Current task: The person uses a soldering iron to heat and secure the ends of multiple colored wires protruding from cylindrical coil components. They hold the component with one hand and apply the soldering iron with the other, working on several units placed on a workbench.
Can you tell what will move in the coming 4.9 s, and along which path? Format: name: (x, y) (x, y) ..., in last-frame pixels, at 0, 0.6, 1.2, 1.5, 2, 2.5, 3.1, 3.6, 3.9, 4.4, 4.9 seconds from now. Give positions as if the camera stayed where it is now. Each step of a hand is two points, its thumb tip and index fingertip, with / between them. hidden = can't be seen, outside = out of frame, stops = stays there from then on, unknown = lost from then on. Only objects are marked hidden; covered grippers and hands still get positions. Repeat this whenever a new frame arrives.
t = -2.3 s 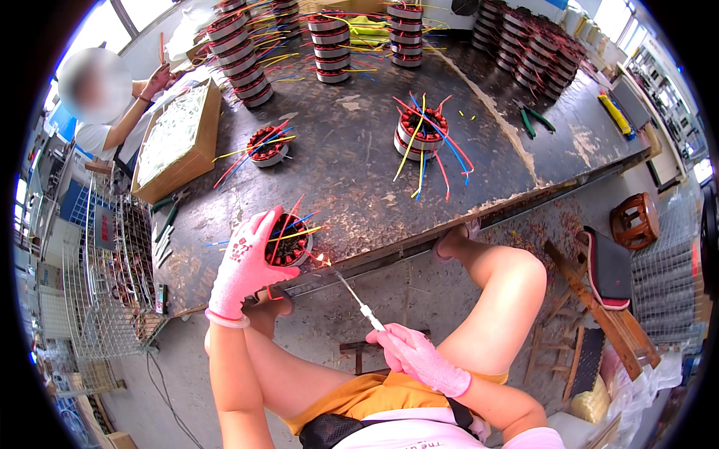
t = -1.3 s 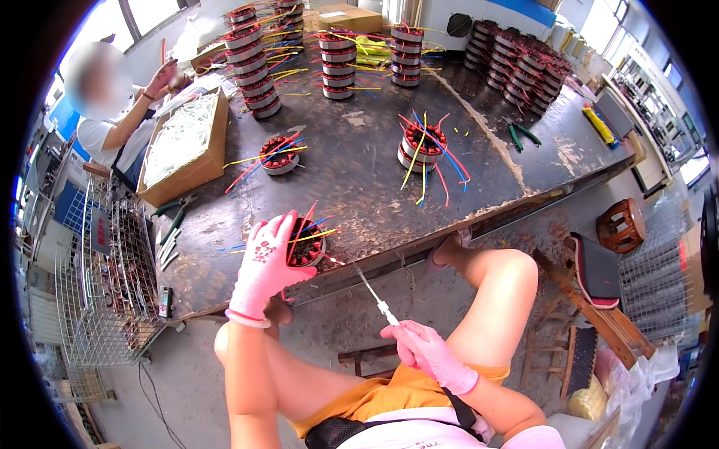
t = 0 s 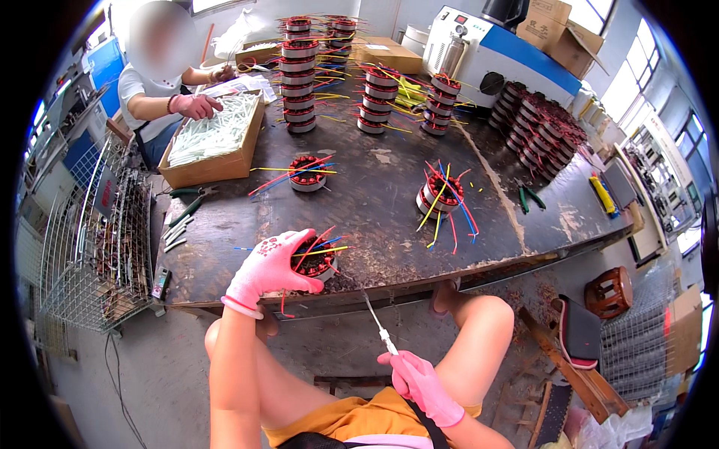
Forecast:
coil stator with colored wires: (312, 258) (312, 267) (312, 268) (311, 267) (312, 267) (311, 268) (311, 267) (311, 268) stops
white-handled soldering torch: (390, 345) (381, 351) (378, 353) (377, 353) (378, 354) (377, 354) (376, 354) (376, 355) (377, 355) (382, 351) (377, 345)
right hand: (393, 358)/(379, 361) (388, 366)/(374, 369) (385, 368)/(370, 372) (385, 368)/(371, 372) (384, 369)/(370, 373) (384, 367)/(371, 372) (384, 367)/(370, 373) (383, 370)/(369, 374) (384, 367)/(370, 373) (387, 365)/(372, 370) (383, 359)/(368, 365)

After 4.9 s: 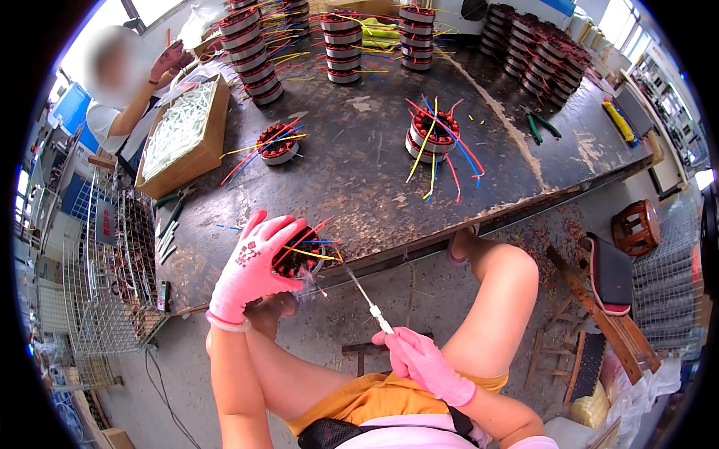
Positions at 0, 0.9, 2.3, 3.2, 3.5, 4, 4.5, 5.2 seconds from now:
left hand: (295, 285)/(304, 223) (295, 285)/(294, 215) (298, 282)/(287, 213) (299, 282)/(298, 219) stops

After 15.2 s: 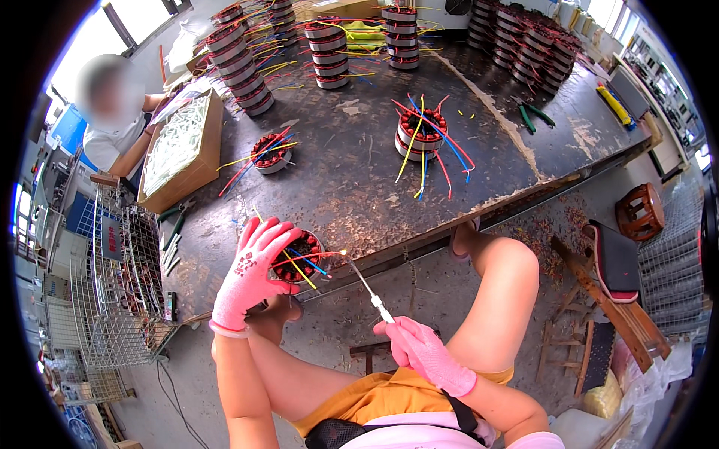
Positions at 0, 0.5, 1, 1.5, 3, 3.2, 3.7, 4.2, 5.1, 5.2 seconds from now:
coil stator with colored wires: hidden hidden hidden (295, 256) (296, 256) (296, 255) (294, 256) (295, 252) (263, 146) (261, 147)
white-handled soldering torch: (383, 311) (382, 311) (382, 310) (383, 311) (382, 312) (383, 312) (385, 311) (450, 275) (510, 212) (509, 212)
right hand: (390, 325)/(377, 332) (390, 326)/(377, 333) (390, 325)/(377, 333) (391, 325)/(377, 332) (390, 326)/(377, 333) (390, 326)/(377, 333) (392, 326)/(378, 332) (456, 292)/(436, 297) (515, 227)/(498, 230) (515, 227)/(498, 230)

